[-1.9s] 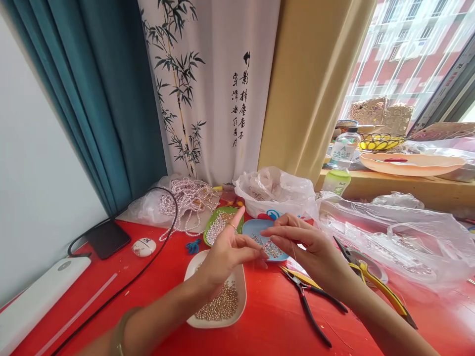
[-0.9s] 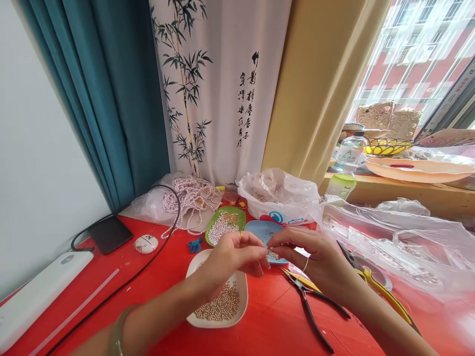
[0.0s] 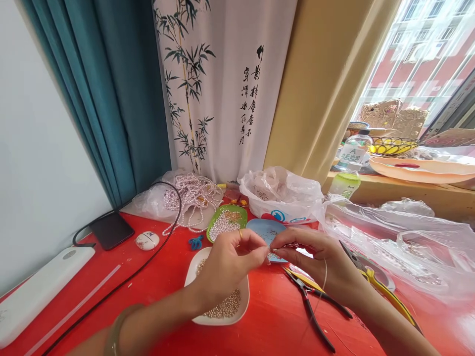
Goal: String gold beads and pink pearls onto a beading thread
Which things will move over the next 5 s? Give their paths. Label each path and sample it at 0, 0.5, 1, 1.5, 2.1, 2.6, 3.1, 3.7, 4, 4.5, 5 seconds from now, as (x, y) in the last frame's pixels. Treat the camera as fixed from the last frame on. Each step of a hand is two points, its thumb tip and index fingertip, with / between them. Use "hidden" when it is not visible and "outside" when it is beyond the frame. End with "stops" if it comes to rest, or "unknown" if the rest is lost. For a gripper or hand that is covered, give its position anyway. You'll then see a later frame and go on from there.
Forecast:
left hand: (267, 248)/(268, 255) (265, 250)/(269, 255) (266, 250)/(269, 258) (267, 249)/(273, 247) (265, 253)/(272, 249) (276, 266)/(274, 255) (267, 256)/(271, 257) stops
right hand: (275, 249)/(271, 254) (274, 248)/(271, 255) (273, 249)/(270, 254) (275, 247)/(274, 246) (285, 248)/(279, 248) (289, 247)/(281, 253) (285, 249)/(282, 253) stops

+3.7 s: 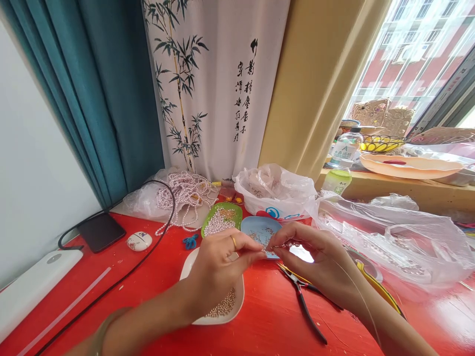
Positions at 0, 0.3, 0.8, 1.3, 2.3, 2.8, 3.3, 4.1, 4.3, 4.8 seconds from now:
right hand: (279, 246)/(275, 252) (278, 247)/(274, 252) (279, 248)/(275, 254) (280, 248)/(274, 253) (279, 249)/(273, 252) (279, 249)/(272, 253) (276, 246)/(269, 248) (275, 253)/(269, 260) stops

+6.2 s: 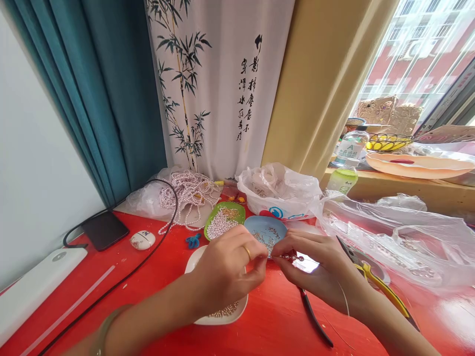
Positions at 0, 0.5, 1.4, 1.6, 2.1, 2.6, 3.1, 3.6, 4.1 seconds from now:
beading thread strung with pink pearls and gold beads: (284, 257) (282, 257) (285, 248) (286, 248) (275, 258) (270, 252) (268, 256) (264, 254) (264, 254)
left hand: (261, 258)/(269, 263) (263, 254)/(270, 254) (275, 267)/(273, 256) (275, 267)/(276, 255) (268, 260)/(273, 262) (267, 254)/(266, 264) (265, 256)/(267, 265) (260, 255)/(265, 260) (260, 252)/(269, 260)
right hand: (281, 256)/(276, 265) (278, 253)/(271, 259) (295, 220)/(280, 246) (300, 216)/(286, 248) (299, 216)/(299, 249) (269, 254)/(263, 249) (270, 255)/(269, 259) (266, 253)/(266, 256) (267, 252)/(263, 255)

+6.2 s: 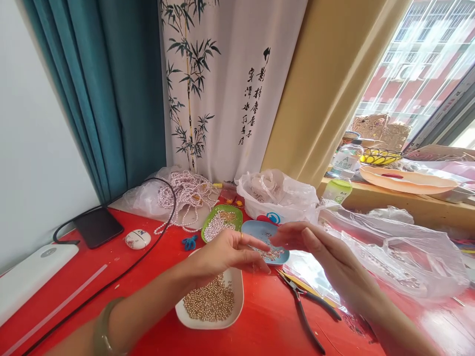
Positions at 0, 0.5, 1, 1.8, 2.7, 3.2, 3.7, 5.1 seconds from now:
beading thread strung with pink pearls and gold beads: (270, 255) (274, 266) (281, 271) (310, 316) (272, 316) (274, 323) (275, 322) (268, 277)
left hand: (268, 258)/(272, 252) (276, 276)/(271, 267) (278, 297)/(278, 278) (272, 255)/(273, 244) (250, 236)/(246, 235) (250, 239)/(248, 240) (247, 237)/(247, 238) (222, 274)/(224, 281)
right hand: (300, 233)/(279, 231) (323, 208)/(298, 210) (326, 207)/(307, 206) (261, 253)/(253, 272) (258, 242)/(249, 242) (257, 249)/(249, 250) (260, 252)/(253, 256) (301, 226)/(301, 225)

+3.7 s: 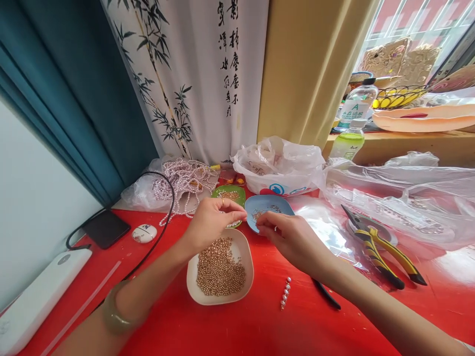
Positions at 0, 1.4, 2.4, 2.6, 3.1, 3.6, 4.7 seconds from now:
beading thread strung with pink pearls and gold beads: (286, 292) (271, 252) hidden hidden (310, 276) stops
left hand: (246, 213)/(247, 215) (230, 252)/(233, 258) (245, 239)/(244, 236) (246, 237)/(245, 235) (249, 238)/(248, 237) (250, 239)/(248, 238) (246, 242)/(246, 236)
right hand: (263, 226)/(257, 232) (302, 191)/(303, 190) (258, 247)/(256, 256) (259, 247)/(260, 260) (259, 250)/(262, 260) (259, 249)/(263, 260) (254, 245)/(251, 254)

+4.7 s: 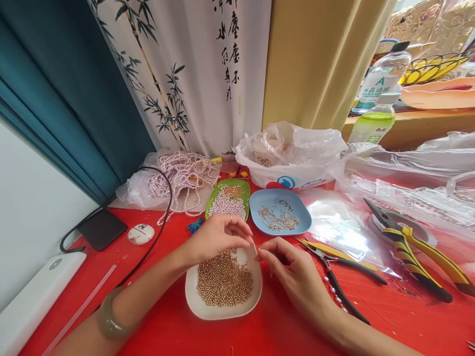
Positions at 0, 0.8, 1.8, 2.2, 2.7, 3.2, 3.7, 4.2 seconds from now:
beading thread strung with pink pearls and gold beads: (333, 291) (331, 290) (330, 290) (331, 290) (333, 290) (329, 288) (325, 286) (325, 292)
left hand: (252, 247)/(252, 238) (241, 257)/(247, 262) (244, 263)/(251, 265) (235, 260)/(241, 266) (235, 256)/(241, 259) (231, 197)/(233, 198) (238, 187)/(240, 188) (285, 215)/(292, 204)
right hand: (262, 251)/(259, 261) (263, 248)/(259, 257) (263, 248)/(260, 250) (265, 249)/(263, 252) (264, 256)/(262, 265) (276, 234)/(274, 241) (307, 192)/(303, 200) (285, 185)/(283, 192)

